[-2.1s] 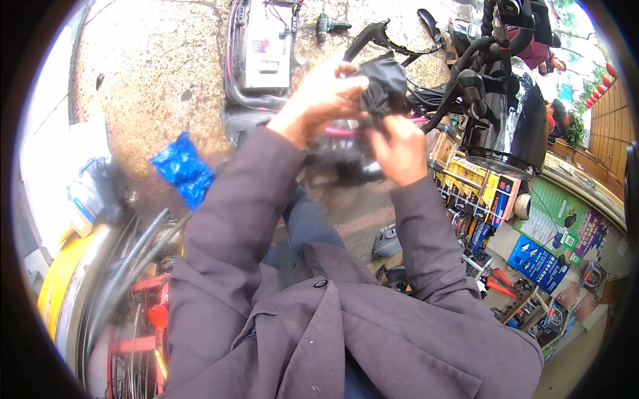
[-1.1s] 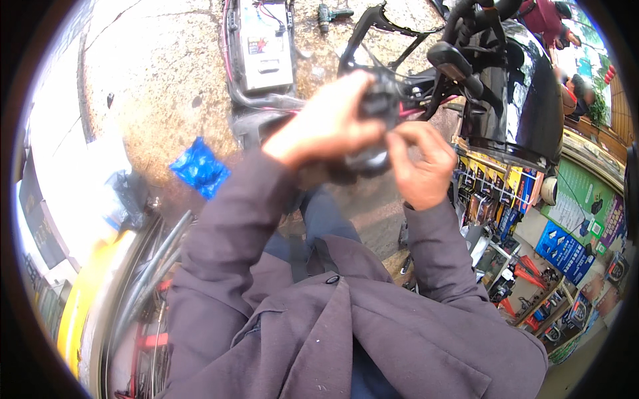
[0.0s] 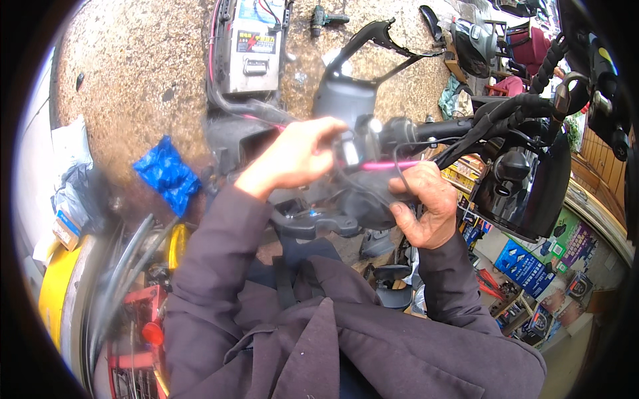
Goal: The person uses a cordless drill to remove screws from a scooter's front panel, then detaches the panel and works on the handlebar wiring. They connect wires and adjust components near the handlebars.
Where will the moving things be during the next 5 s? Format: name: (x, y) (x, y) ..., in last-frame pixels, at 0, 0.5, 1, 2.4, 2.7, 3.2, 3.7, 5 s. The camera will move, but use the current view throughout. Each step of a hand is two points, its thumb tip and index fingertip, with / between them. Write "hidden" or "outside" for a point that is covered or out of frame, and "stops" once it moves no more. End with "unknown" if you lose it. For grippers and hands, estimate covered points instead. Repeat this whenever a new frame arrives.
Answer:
black drawstring wiring pouch: (371, 196) (371, 197) (368, 197) (357, 201) (357, 200) (359, 196) (348, 195) (343, 197)
left hand: (325, 151)/(341, 127) (347, 161)/(345, 138) (352, 139)/(351, 127) (292, 203)/(296, 196) stops
right hand: (396, 206)/(397, 186) (394, 206)/(398, 187) (399, 194)/(399, 176) (410, 168)/(409, 153) (413, 162)/(412, 148) (412, 154)/(410, 140) (389, 162)/(391, 126) (379, 183)/(377, 167)

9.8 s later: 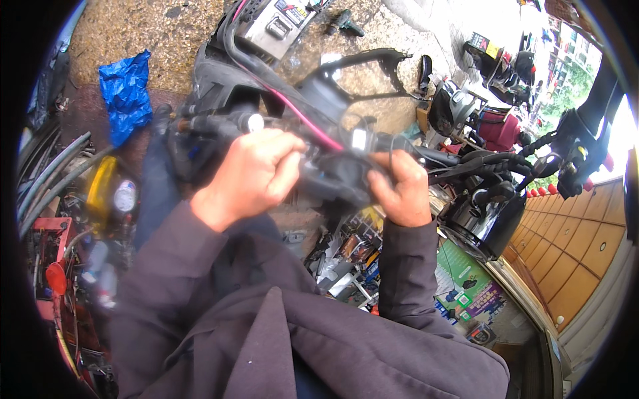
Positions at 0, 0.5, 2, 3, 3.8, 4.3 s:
black drawstring wiring pouch: (345, 178) (362, 173) hidden hidden hidden hidden
left hand: (290, 155)/(300, 149) (291, 142)/(291, 134) (248, 261)/(245, 251) (302, 278)/(298, 266) (319, 265)/(314, 253) (296, 255)/(292, 241)
right hand: (372, 177)/(375, 160) (399, 200)/(407, 191) (319, 312)/(319, 309) (306, 287)/(305, 283) (265, 272)/(264, 269) (267, 263)/(270, 257)

